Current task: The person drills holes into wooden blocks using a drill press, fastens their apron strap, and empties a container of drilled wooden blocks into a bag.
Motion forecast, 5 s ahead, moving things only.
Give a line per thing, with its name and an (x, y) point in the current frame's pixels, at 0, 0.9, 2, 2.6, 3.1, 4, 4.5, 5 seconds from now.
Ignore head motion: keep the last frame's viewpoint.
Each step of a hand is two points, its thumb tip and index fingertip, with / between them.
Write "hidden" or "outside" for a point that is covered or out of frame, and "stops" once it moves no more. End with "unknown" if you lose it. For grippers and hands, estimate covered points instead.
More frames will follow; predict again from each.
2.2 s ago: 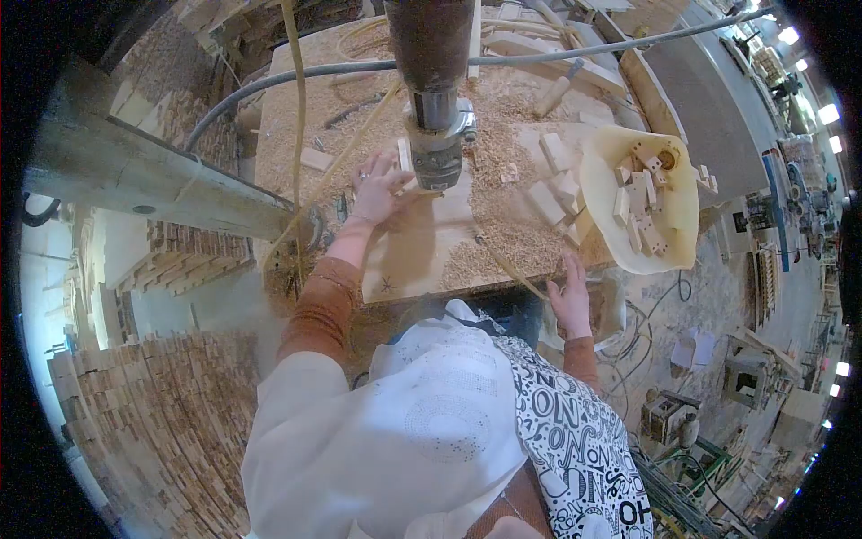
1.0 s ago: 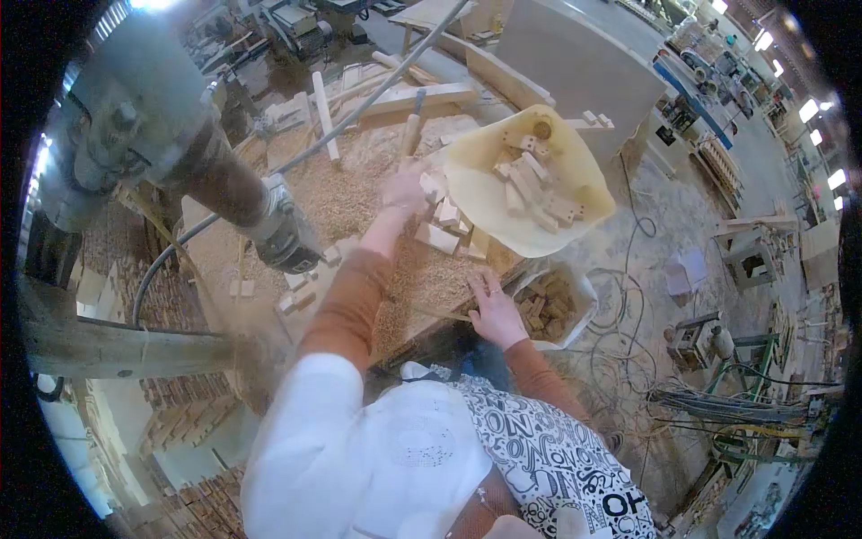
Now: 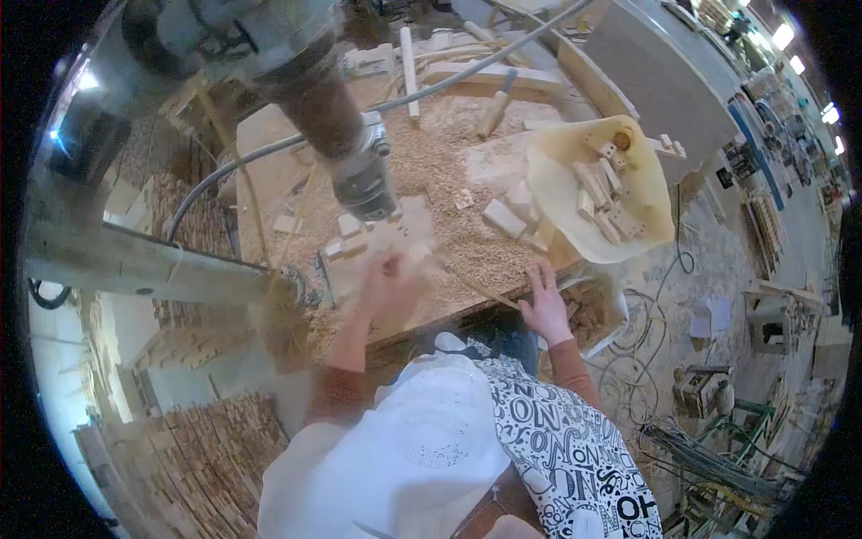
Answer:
small wooden block: (416, 256) (382, 231) (377, 231) (377, 232) (386, 235) stops
left hand: (410, 273)/(403, 259) (384, 245)/(374, 222) stops
right hand: (521, 303)/(530, 267) (521, 304)/(529, 269) (521, 304)/(529, 267) (522, 302)/(530, 267) (517, 302)/(523, 274) (492, 384)/(472, 371) (483, 348)/(472, 342) (481, 353)/(474, 347)

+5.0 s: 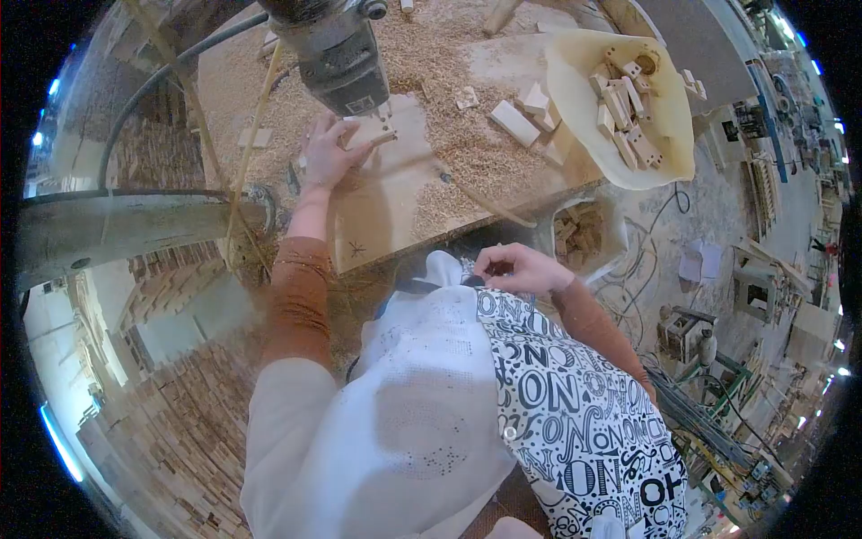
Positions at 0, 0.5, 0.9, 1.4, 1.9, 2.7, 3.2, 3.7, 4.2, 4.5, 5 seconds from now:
left hand: (368, 147)/(356, 127) (369, 146)/(356, 126) (352, 152)/(337, 129) (453, 320)/(457, 317) (441, 290)/(461, 277) (426, 270)/(428, 246) (433, 305)/(452, 297) (393, 297)/(388, 283) (453, 293)/(458, 287) (466, 295)/(476, 288) (441, 294)/(426, 245)
right hand: (486, 287)/(477, 279) (486, 279)/(479, 274) (492, 288)/(487, 282) (494, 280)/(486, 274) (540, 205)/(532, 192) (595, 227)/(586, 227) (528, 291)/(518, 267) (528, 287)/(531, 287) (489, 300)/(495, 293) (467, 291)/(466, 278) (450, 287)/(447, 272)

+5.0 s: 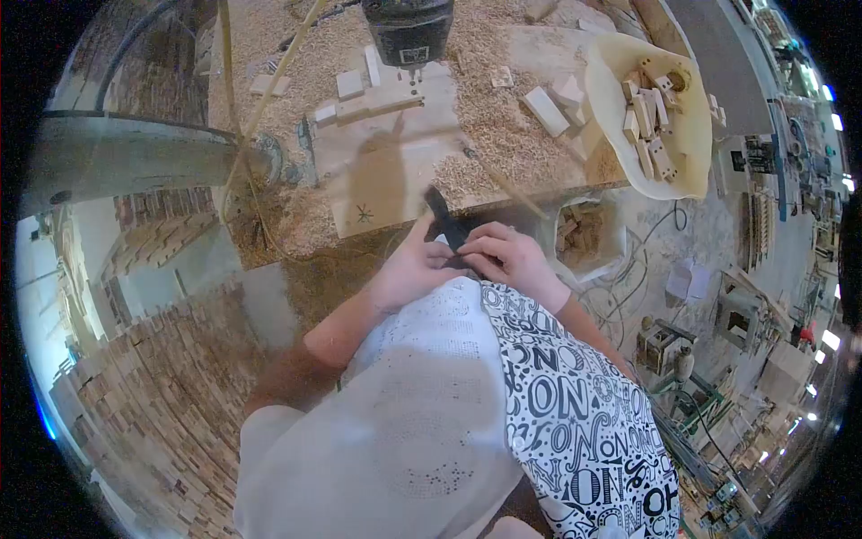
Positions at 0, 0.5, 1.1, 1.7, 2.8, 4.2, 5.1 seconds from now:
left hand: (458, 271)/(445, 218) (455, 270)/(482, 216) (476, 285)/(465, 264) (477, 284)/(484, 266) (484, 269)/(475, 263) (415, 287)/(420, 276) (432, 269)/(444, 255)
right hand: (469, 265)/(467, 248) (479, 247)/(466, 252) (489, 254)/(479, 265) (494, 258)/(482, 265) (499, 257)/(490, 257) (530, 277)/(521, 266) (537, 257)/(531, 238)

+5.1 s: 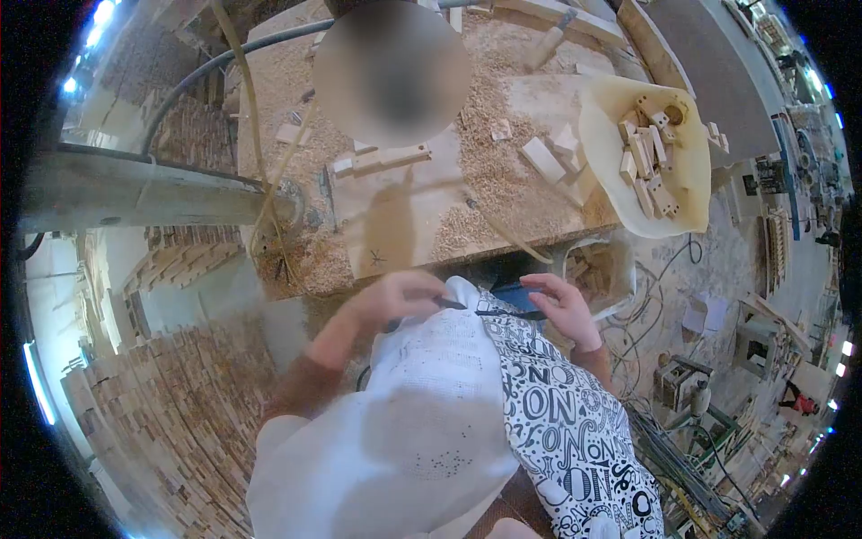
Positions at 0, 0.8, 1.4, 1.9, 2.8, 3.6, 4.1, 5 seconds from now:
left hand: (434, 308)/(446, 296) (417, 195)/(414, 180) (405, 162)/(404, 145) (401, 167)/(395, 139) (400, 163)/(392, 142) (398, 157)/(392, 143) (400, 158)/(393, 141) (419, 165)/(408, 140)
right hand: (531, 298)/(525, 281) (534, 286)/(526, 269) (532, 276)/(526, 260) (533, 280)/(526, 263) (546, 199)/(550, 180) (558, 210)/(568, 192) (560, 212)/(572, 192) (556, 220)/(571, 197)

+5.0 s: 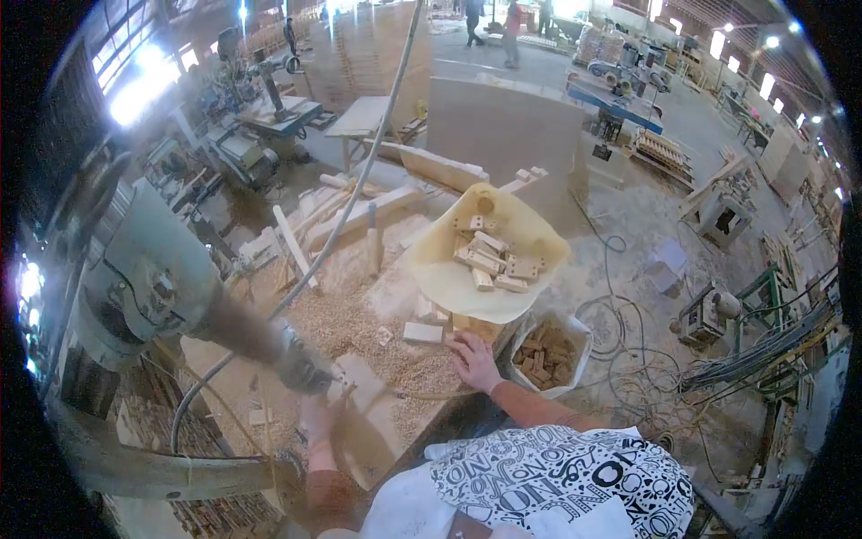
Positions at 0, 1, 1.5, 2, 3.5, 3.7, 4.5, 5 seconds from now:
small wooden block: (423, 333) (428, 333) (425, 331) (417, 318) hidden (332, 401) stops
left hand: (347, 395)/(331, 384) (414, 343)/(428, 323) (420, 340)/(419, 330) (424, 338)/(412, 329) (342, 398)/(324, 385) (343, 399)/(325, 391) (335, 397)/(318, 380) (336, 397)/(319, 379)

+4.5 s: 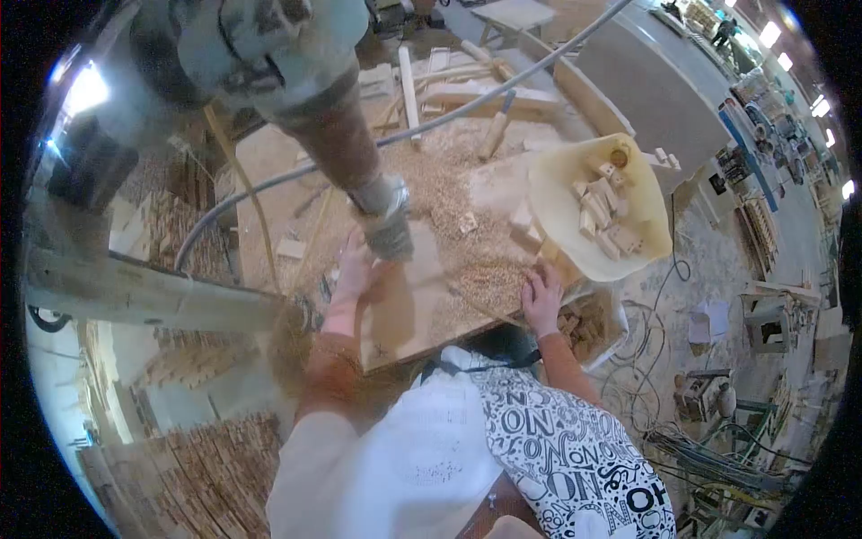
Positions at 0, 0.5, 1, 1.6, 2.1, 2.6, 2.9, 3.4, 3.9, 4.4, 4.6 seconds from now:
small wooden block: (382, 261) (384, 261) (384, 259) (396, 260) (405, 270) (395, 255) (399, 259) (392, 254) stops
left hand: (387, 262)/(379, 237) (388, 263)/(382, 236) (392, 262)/(383, 237) (389, 271)/(382, 265) (416, 287)/(416, 271) (400, 268)/(391, 250) (407, 274)/(399, 252) (397, 267)/(384, 238) (386, 268)/(375, 250) stops

